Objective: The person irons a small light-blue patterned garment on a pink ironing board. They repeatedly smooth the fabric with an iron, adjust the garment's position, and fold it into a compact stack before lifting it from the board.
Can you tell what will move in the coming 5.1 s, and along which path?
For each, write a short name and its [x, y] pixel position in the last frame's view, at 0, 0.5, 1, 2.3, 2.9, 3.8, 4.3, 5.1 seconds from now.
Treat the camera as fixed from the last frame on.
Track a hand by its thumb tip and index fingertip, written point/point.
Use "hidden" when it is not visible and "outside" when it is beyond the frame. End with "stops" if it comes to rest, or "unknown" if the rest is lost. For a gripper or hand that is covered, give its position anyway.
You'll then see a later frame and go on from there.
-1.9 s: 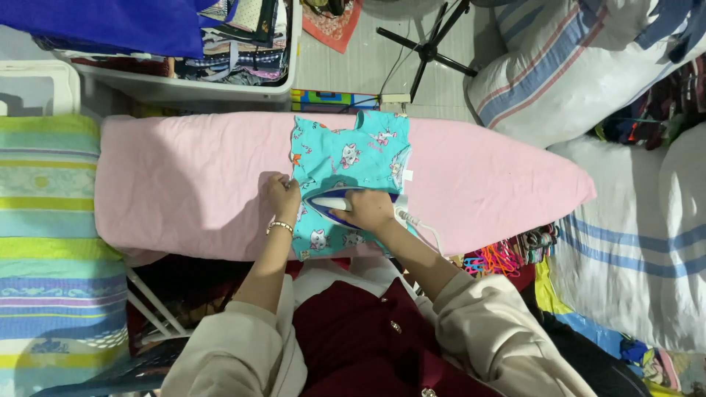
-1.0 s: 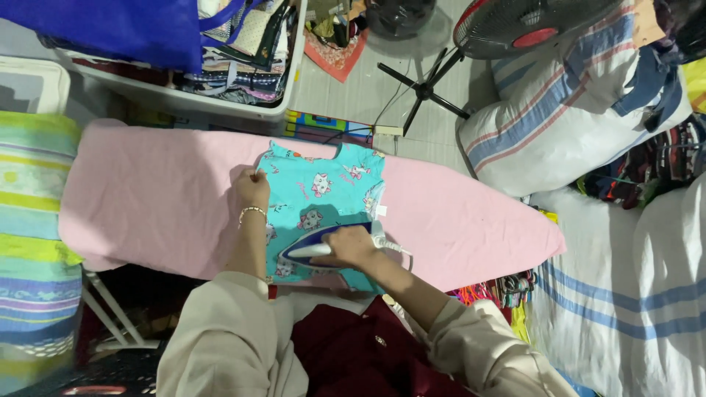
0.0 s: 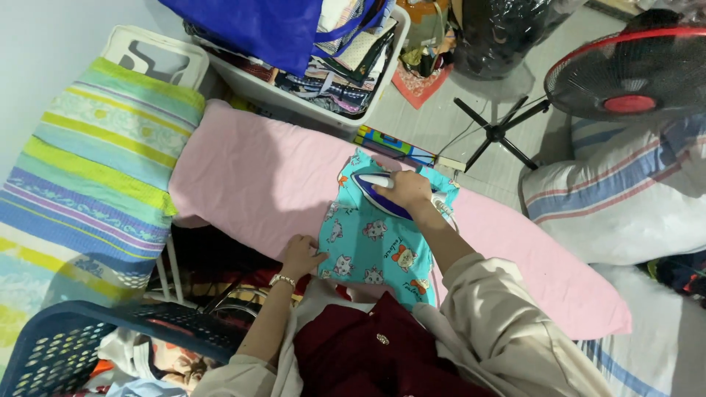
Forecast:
purple and white iron: [395, 195] [387, 188] [388, 193] [386, 198] [401, 237] [369, 257] [394, 249] [366, 249]
left hand: [329, 254]/[317, 246] [327, 258]/[317, 250] [329, 251]/[317, 249] [330, 218]/[325, 223] [314, 239]/[312, 229] [297, 230]/[302, 228] stops
right hand: [373, 187]/[392, 186] [366, 178]/[385, 178] [362, 181]/[383, 182] [370, 189]/[389, 191] [382, 241]/[401, 240] [346, 264]/[364, 258] [374, 250]/[390, 247] [347, 257]/[360, 249]

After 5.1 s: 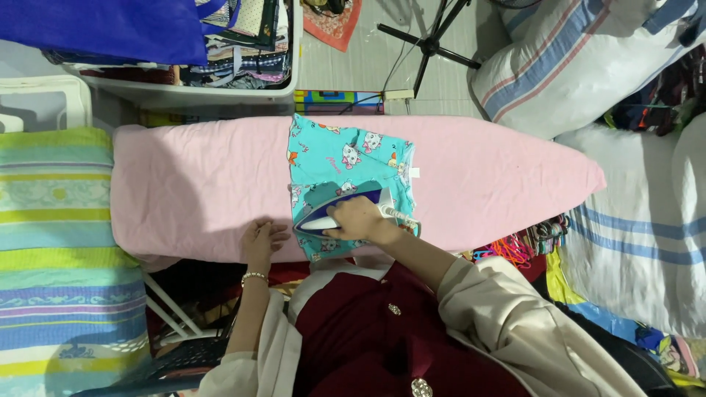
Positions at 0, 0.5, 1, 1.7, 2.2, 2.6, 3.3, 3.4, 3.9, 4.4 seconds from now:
purple and white iron: [343, 217] [387, 198] [477, 192] [474, 191] [481, 192] stops
left hand: [268, 225]/[273, 221] [270, 225]/[272, 222] [344, 217]/[346, 216] [400, 252]/[391, 264] [391, 248]/[389, 256] [392, 256]/[392, 259] [391, 256]/[388, 242] [389, 251]/[386, 244] [394, 259]/[389, 256] [355, 219]/[347, 212]
right hand: [328, 234]/[338, 220] [371, 195]/[389, 191] [475, 184]/[489, 183] [472, 179]/[486, 178] [429, 233]/[434, 218] [417, 242]/[417, 243] [411, 243]/[405, 222] [413, 246]/[400, 222] [412, 249]/[412, 238] [401, 226]/[404, 215]

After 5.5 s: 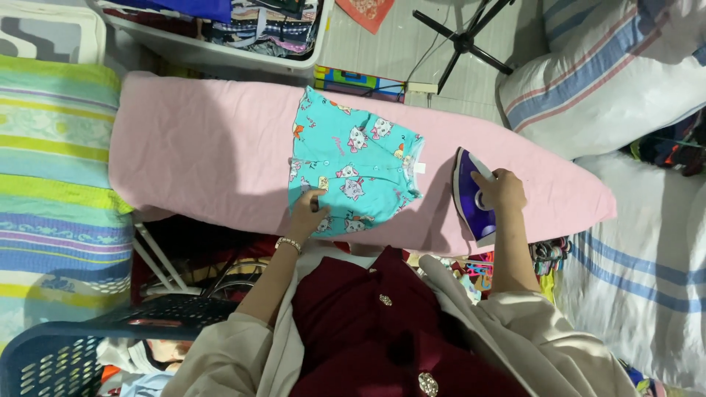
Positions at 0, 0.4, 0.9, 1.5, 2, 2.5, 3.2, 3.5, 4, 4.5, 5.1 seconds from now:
purple and white iron: [477, 196] [410, 193] [372, 202] [371, 203] [372, 203] [404, 210] [470, 196] stops
light-blue cat-print shirt: [352, 165] [348, 166] [349, 168] [349, 168] [349, 168] [349, 168] [358, 165] [363, 161] [359, 164] [371, 158] [365, 162]
left hand: [328, 207]/[325, 192] [322, 210]/[312, 190] [319, 214]/[310, 194] [317, 215]/[309, 194] [318, 214]/[309, 195] [324, 180]/[317, 170] [376, 125]/[368, 115] [376, 119]/[374, 108] [380, 133]/[379, 106] [382, 106]/[385, 86] [378, 107]/[384, 92]
right hand: [472, 176]/[490, 179] [395, 185]/[410, 178] [349, 200]/[366, 192] [349, 208]/[362, 197] [352, 210]/[364, 199] [393, 198]/[407, 193] [456, 175]/[470, 180] stops

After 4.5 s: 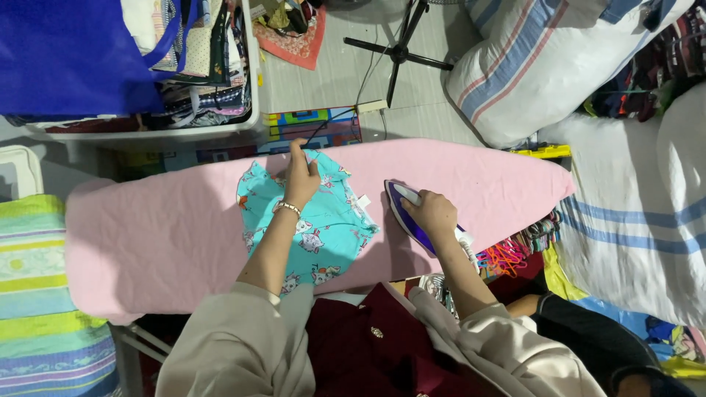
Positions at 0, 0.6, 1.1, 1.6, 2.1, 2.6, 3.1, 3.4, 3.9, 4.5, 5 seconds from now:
purple and white iron: [419, 217] [420, 218] [420, 217] [374, 214] [295, 211] [289, 214] [303, 219] [320, 211] [329, 203] [320, 196] [338, 198]
light-blue cat-print shirt: [307, 221] [308, 221] [306, 223] [292, 219] [283, 223] [283, 223] [288, 227] [295, 220] [302, 216] [301, 221] [310, 210]
left hand: [310, 162]/[306, 144] [310, 162]/[313, 145] [272, 163]/[270, 138] [238, 173]/[234, 174] [235, 183]/[223, 179] [241, 214]/[236, 212] [291, 164]/[287, 143] [307, 145]/[311, 143] [338, 131]/[344, 125] [298, 134]/[295, 131] [339, 138]/[329, 127]
right hand: [401, 203]/[419, 202] [400, 202]/[419, 202] [401, 203]/[419, 203] [359, 206]/[377, 199] [272, 218]/[287, 206] [264, 217]/[282, 206] [283, 218]/[301, 208] [300, 211]/[313, 201] [307, 205]/[317, 195] [302, 198]/[313, 188] [315, 199]/[325, 191]

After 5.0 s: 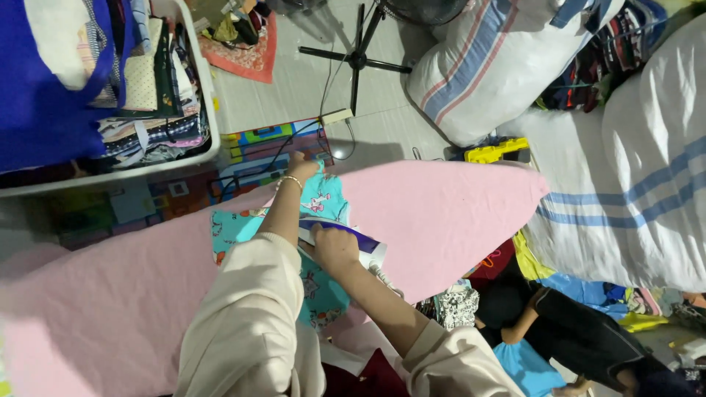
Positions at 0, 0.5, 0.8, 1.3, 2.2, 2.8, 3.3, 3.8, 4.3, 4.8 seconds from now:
purple and white iron: [334, 243] [336, 252] [349, 266] [366, 285] [328, 290] [326, 303] [331, 301] [353, 280] [444, 237] [450, 268]
light-blue cat-print shirt: [298, 248] [298, 238] [293, 268] [293, 289] [286, 293] [286, 293] [286, 293] [286, 293] [298, 296] [296, 296]
left hand: [319, 169]/[306, 157] [308, 125]/[275, 114] [286, 197]/[281, 183] [279, 287]/[284, 285] [294, 353]/[307, 350] [313, 346]/[315, 343] [309, 345]/[313, 343] [308, 343]/[312, 341] [287, 295]/[290, 293] [336, 284]/[338, 279]
right hand: [310, 248]/[319, 237] [316, 255]/[323, 245] [328, 264]/[340, 251] [354, 279]/[364, 262] [318, 290]/[326, 271] [318, 306]/[324, 286] [316, 302]/[325, 283] [333, 260]/[347, 243] [433, 213]/[452, 209] [339, 296]/[330, 257]

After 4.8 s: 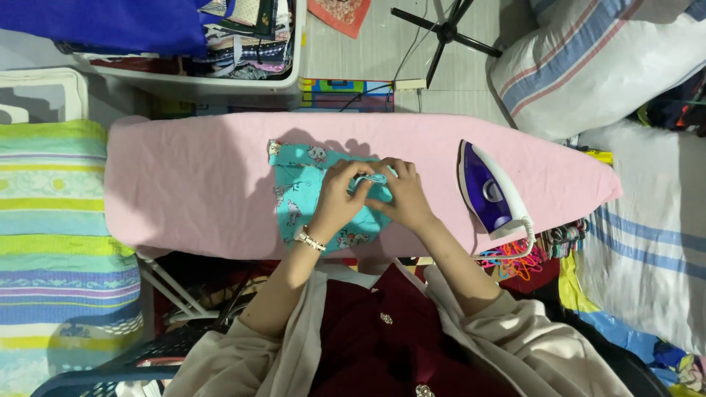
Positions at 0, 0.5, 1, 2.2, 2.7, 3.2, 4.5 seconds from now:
purple and white iron: [492, 190] [492, 190] [492, 190] [487, 187] [470, 179] [349, 211] [346, 215]
light-blue cat-print shirt: [331, 196] [346, 212] [348, 98] [334, 182] [335, 182] [329, 180] [324, 180]
left hand: [371, 177]/[374, 172] [323, 194]/[323, 170] [211, 99]/[229, 55] [284, 203]/[279, 201] [288, 227]/[283, 236] [279, 233]/[280, 239] [274, 207]/[264, 206]
right hand: [369, 205]/[371, 166] [400, 191]/[393, 195] [482, 79]/[466, 34] [480, 174]/[504, 167] [458, 167]/[475, 165] [327, 229]/[336, 214] [319, 222]/[332, 211]

